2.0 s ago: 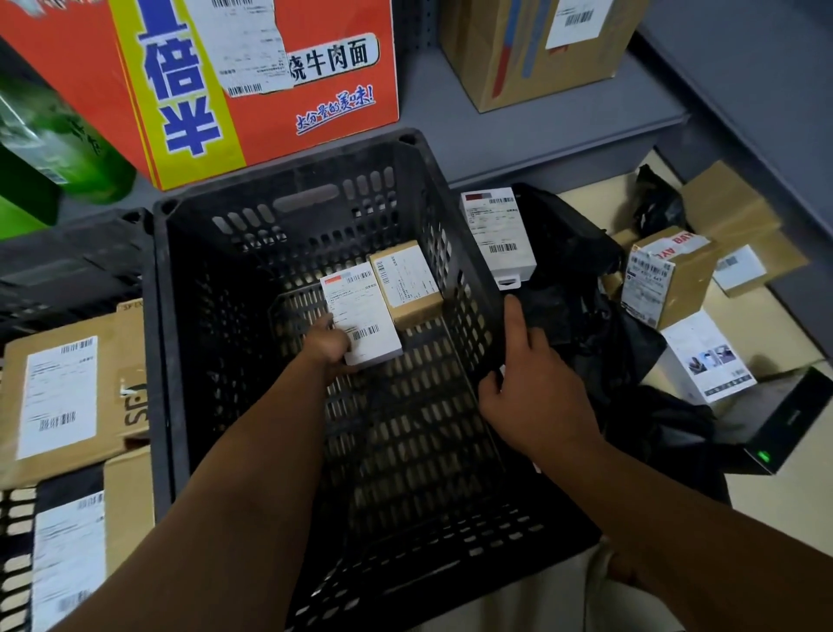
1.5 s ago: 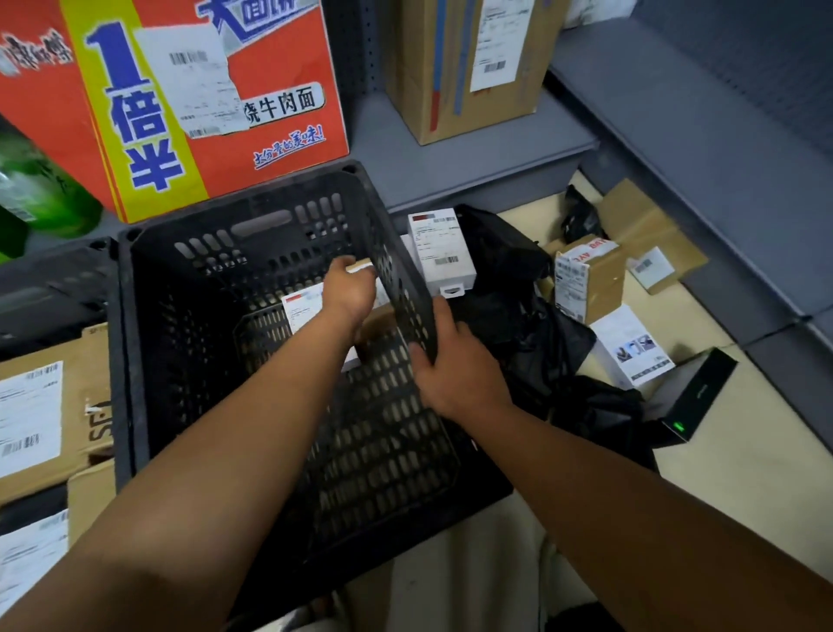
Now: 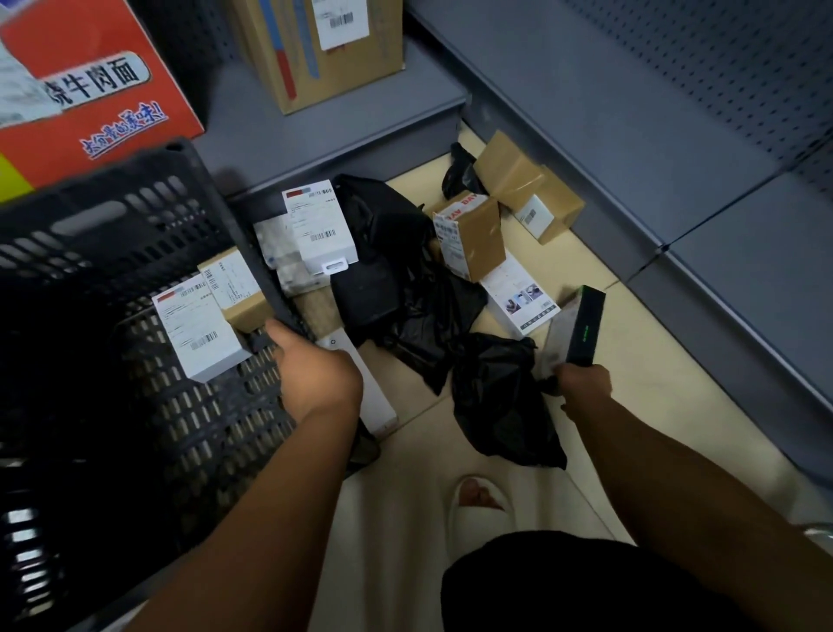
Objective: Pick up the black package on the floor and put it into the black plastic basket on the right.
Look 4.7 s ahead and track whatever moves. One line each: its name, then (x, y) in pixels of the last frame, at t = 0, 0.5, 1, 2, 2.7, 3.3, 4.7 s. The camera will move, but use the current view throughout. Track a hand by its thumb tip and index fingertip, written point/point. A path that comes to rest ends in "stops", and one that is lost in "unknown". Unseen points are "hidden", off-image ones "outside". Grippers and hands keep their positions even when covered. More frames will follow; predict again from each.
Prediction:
black box with green tab and white label: (573, 334) (509, 231) (12, 399) (49, 392) (123, 427) (137, 370) (137, 359)
left hand: (321, 352)/(267, 323) (315, 333)/(265, 318) outside outside outside outside (48, 451)/outside
right hand: (545, 373)/(568, 378) (541, 277)/(531, 275) (107, 519)/(157, 438) (78, 436)/(112, 420) (136, 443)/(159, 439) (167, 393)/(167, 394) (276, 267)/(268, 279)

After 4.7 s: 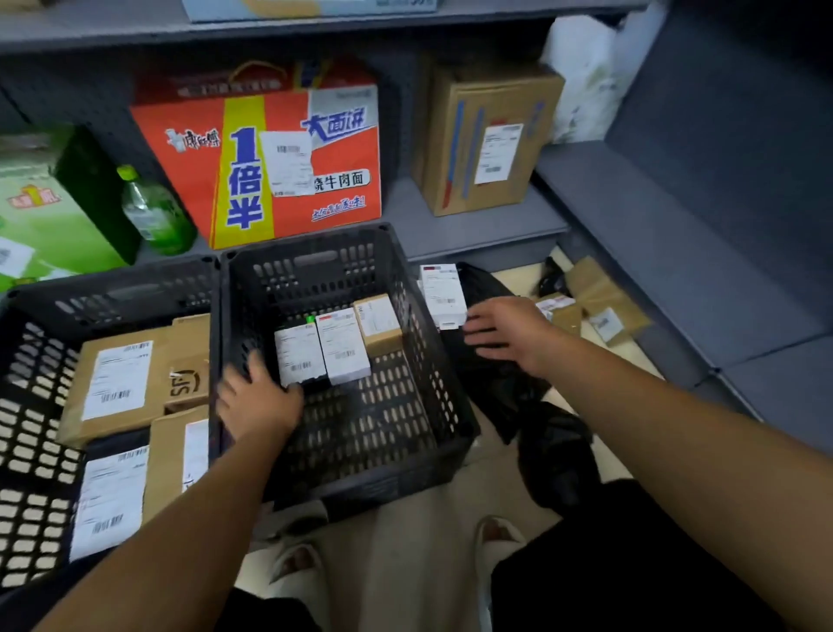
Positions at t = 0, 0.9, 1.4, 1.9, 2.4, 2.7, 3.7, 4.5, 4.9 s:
black plastic mailer package: (557, 453) (562, 460) (559, 455) (567, 433) (595, 358) (532, 347) (328, 359) (315, 351) (301, 345)
left hand: (296, 386)/(250, 359) (485, 416)/(455, 439) (482, 418)/(457, 435) (481, 418)/(455, 438) (478, 400)/(442, 403) (477, 343)/(487, 357) (203, 363)/(229, 354) (237, 321)/(223, 333) (235, 321)/(219, 334)
right hand: (477, 310)/(466, 315) (582, 490)/(613, 480) (539, 472)/(580, 452) (561, 446)/(582, 438) (609, 375)/(584, 372) (612, 372)/(529, 375) (334, 413)/(341, 386) (314, 361)/(324, 361) (308, 347)/(322, 348)

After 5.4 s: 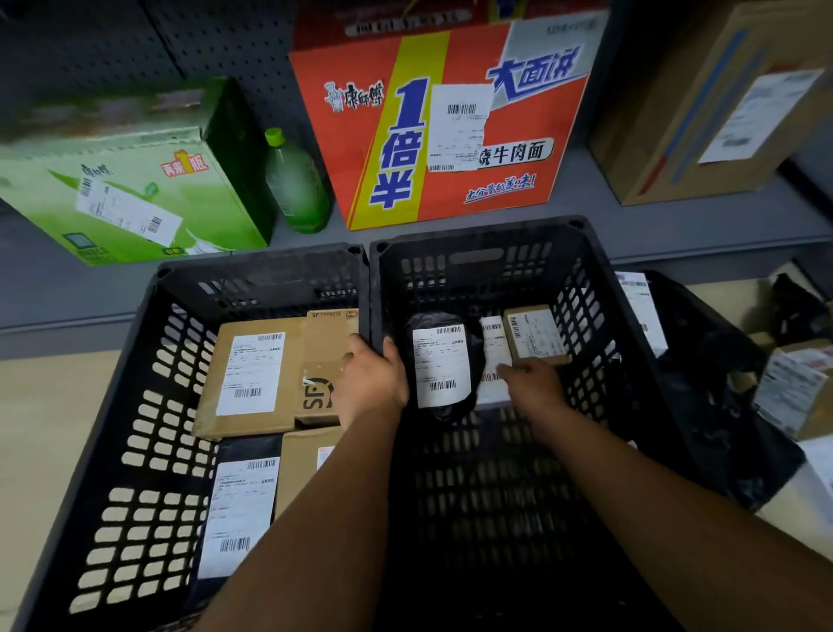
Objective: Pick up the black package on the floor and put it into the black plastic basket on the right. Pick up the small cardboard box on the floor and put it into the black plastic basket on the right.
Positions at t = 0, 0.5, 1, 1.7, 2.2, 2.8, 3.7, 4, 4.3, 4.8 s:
small cardboard box with red-printed tape: (797, 388) (797, 388) (797, 388) (797, 388) (797, 388) (805, 386) outside outside outside outside
left hand: (384, 337)/(363, 348) (449, 359)/(448, 349) outside (783, 554)/(704, 491) (678, 419)/(619, 394) (660, 419)/(652, 394) (679, 417)/(646, 394) (714, 410)/(631, 380) outside/(809, 392) outside
right hand: (497, 365)/(510, 361) (649, 403)/(640, 405) outside outside outside (804, 381)/outside outside outside outside outside

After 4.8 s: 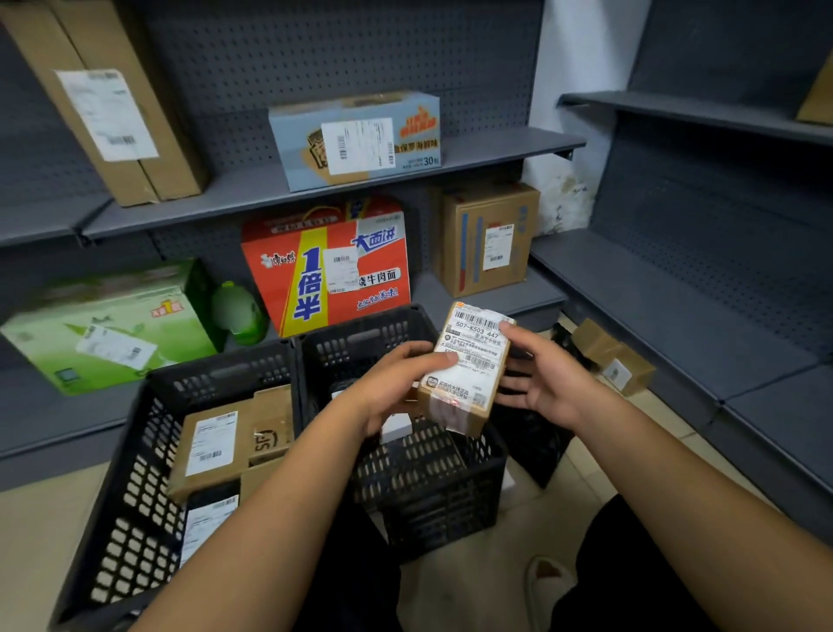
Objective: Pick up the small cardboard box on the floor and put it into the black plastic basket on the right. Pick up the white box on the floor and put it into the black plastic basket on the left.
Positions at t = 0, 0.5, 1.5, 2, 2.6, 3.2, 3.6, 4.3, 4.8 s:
small cardboard box with red-printed tape: (466, 367) (419, 357) (419, 415) (428, 414) stops
white product box with printed pictures: hidden hidden hidden hidden hidden hidden hidden (483, 452) (526, 426)
left hand: (456, 359)/(445, 353) (409, 342)/(400, 348) (416, 410)/(409, 417) (432, 425)/(425, 428) (423, 425)/(412, 426) (429, 427)/(429, 421) (495, 400)/(460, 399) (486, 412)/(463, 405) (496, 411)/(466, 407)
right hand: (496, 330)/(486, 341) (445, 337)/(443, 351) (445, 372)/(455, 358) (445, 369)/(454, 360) (444, 366)/(454, 356) (464, 350)/(465, 358) (534, 381)/(538, 388) (487, 477)/(503, 471) (537, 413)/(549, 422)

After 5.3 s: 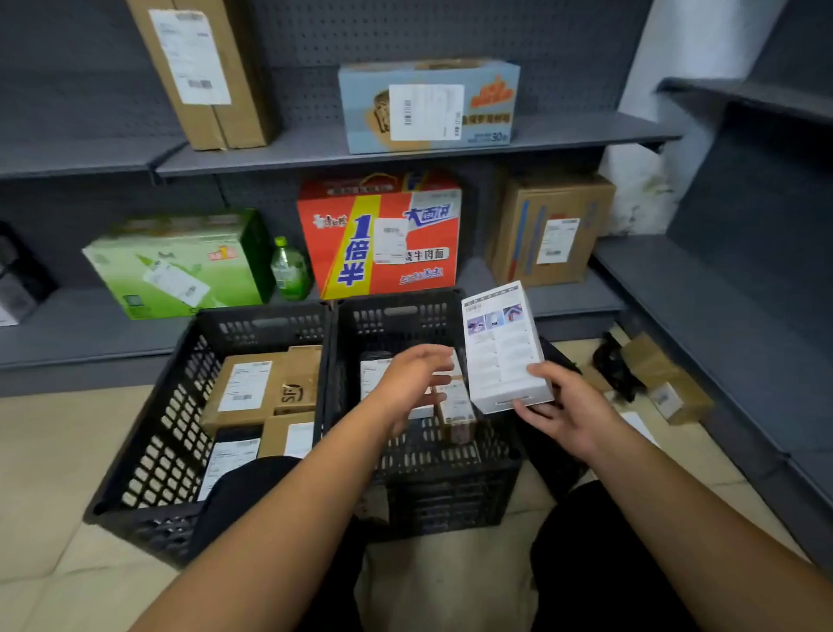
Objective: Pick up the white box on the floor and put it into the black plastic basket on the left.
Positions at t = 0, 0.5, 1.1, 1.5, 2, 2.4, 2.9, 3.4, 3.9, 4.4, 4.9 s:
white product box with printed pictures: (504, 347) (390, 387) (373, 386) (392, 389) (300, 346) (229, 387) (221, 374) (229, 369) stops
left hand: (451, 357)/(455, 355) (369, 401)/(373, 393) (339, 400)/(340, 390) (330, 392)/(348, 388) (276, 405)/(253, 350) (227, 413)/(199, 395) (242, 392)/(218, 380) (243, 387)/(229, 375) (240, 384)/(229, 375) (247, 387)/(226, 378) (244, 383)/(220, 374)
right hand: (525, 371)/(526, 367) (395, 452)/(416, 409) (384, 459)/(396, 414) (392, 438)/(391, 420) (268, 383)/(272, 376) (251, 379)/(270, 389) (290, 424)/(312, 378) stops

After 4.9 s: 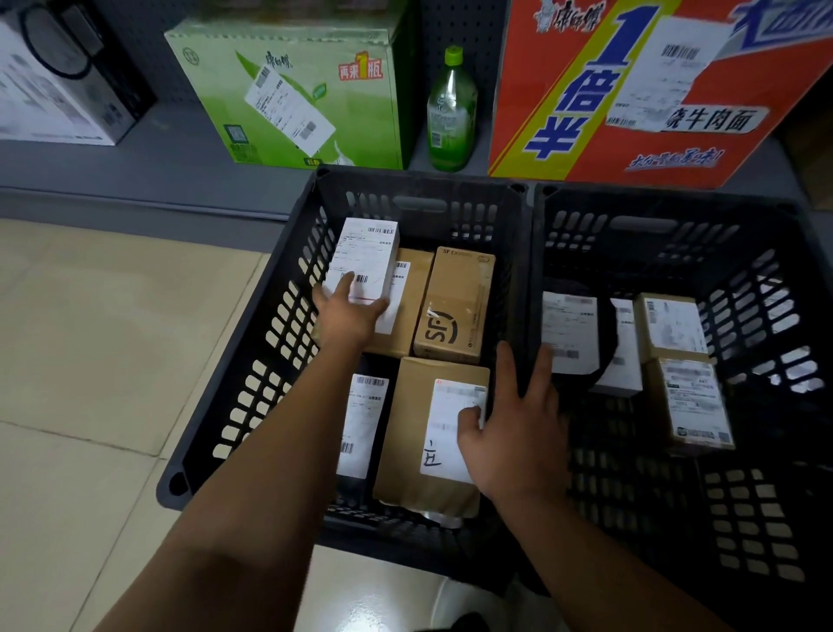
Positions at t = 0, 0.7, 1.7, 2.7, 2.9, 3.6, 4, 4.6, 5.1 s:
white box with hang tab: outside outside outside (825, 324) (829, 346) outside outside outside (591, 232)
left hand: (384, 300)/(350, 276) outside outside outside outside outside outside outside/(793, 396) (583, 267)/(490, 184)
right hand: (468, 406)/(504, 344) outside outside (754, 358)/(829, 342) (778, 360)/(820, 358) outside unknown

